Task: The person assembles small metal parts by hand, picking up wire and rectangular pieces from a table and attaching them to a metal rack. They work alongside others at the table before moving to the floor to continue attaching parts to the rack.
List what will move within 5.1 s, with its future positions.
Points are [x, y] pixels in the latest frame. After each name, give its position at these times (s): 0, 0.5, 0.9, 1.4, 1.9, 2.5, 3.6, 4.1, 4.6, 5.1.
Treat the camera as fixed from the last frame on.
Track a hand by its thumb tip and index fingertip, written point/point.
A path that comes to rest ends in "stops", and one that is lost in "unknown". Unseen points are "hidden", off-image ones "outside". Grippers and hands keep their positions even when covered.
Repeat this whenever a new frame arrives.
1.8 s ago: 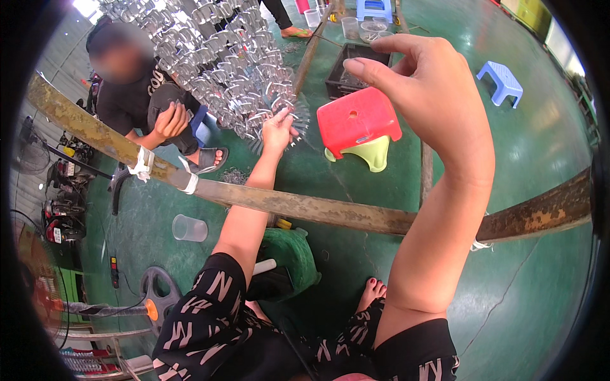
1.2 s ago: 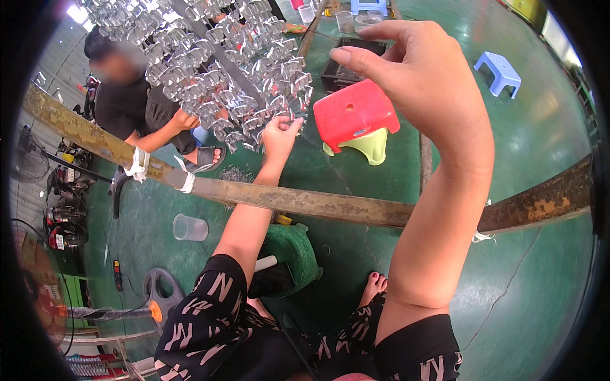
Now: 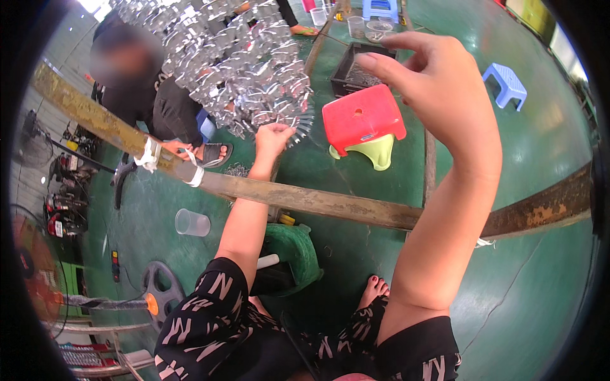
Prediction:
hanging rack of shiny metal parts: [234, 62] [273, 53] [276, 17] [276, 17] [276, 17] [276, 17] outside outside [190, 1] [177, 48]
thin metal pick: [341, 42] hidden hidden hidden hidden [341, 149] [319, 152] [318, 151] [329, 146] [272, 130]
left hand: [293, 129]/[287, 131] [307, 159]/[308, 155] [267, 227]/[269, 223] [235, 219]/[237, 216] [246, 172]/[248, 169] [201, 170]/[200, 167] unknown
right hand: [369, 58]/[393, 53] [391, 63]/[407, 48] [376, 70]/[394, 49] [339, 128]/[361, 105] [336, 164]/[362, 155] [333, 155]/[359, 166] [313, 156]/[334, 155] [310, 155]/[333, 153] [322, 155]/[344, 154] [255, 141]/[255, 134]

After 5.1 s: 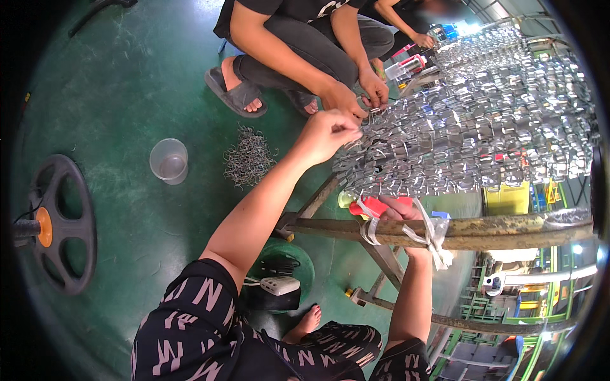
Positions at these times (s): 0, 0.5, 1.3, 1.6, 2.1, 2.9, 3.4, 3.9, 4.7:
hanging rack of shiny metal parts: [472, 131] [467, 136] [469, 142] [464, 139] [465, 135] [464, 140] [509, 127] [526, 160] [527, 138]
thin metal pick: [389, 205] [366, 155] [378, 153] [374, 147] [367, 146] [370, 161] hidden hidden hidden
left hand: [362, 136]/[358, 134] [351, 156]/[347, 155] [368, 148]/[366, 145] [363, 152]/[362, 150] [356, 144]/[353, 141] [351, 148]/[353, 143] [458, 96]/[468, 86] unknown
right hand: [388, 212]/[384, 199] [373, 172]/[369, 159] [377, 154]/[380, 148] [373, 148]/[375, 147] [366, 148]/[366, 150] [373, 164]/[371, 165] [379, 189]/[376, 188] [369, 193]/[364, 191] [373, 196]/[373, 187]

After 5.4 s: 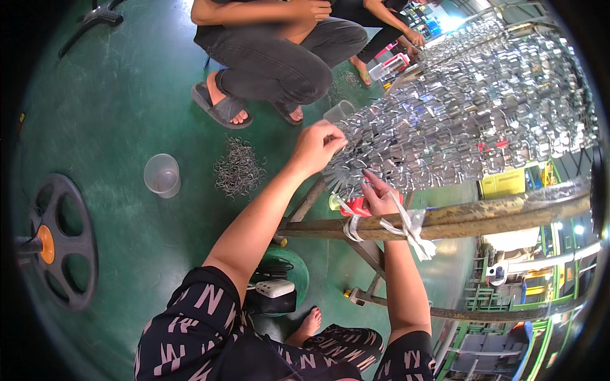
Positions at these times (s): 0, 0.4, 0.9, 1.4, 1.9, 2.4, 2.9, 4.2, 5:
hanging rack of shiny metal parts: [462, 122] [455, 130] [457, 137] [454, 142] [449, 137] [447, 136] [448, 139] [466, 127] [460, 132]
thin metal pick: [362, 174] [361, 180] [360, 182] [359, 184] [358, 186] [355, 188] [356, 191] hidden hidden
left hand: [344, 141]/[341, 140] [340, 175]/[338, 171] [343, 189]/[342, 186] [341, 192]/[340, 189] [342, 190]/[341, 188] [341, 186]/[339, 183] [339, 186]/[338, 182] [325, 181]/[326, 177] [318, 173]/[318, 169]
right hand: [360, 186]/[363, 173] [363, 184]/[365, 182] [370, 189]/[375, 182] [366, 188]/[370, 180] [359, 188]/[358, 190] [358, 190]/[359, 191] [357, 192]/[359, 194] [359, 198]/[361, 205] [387, 246]/[389, 241]

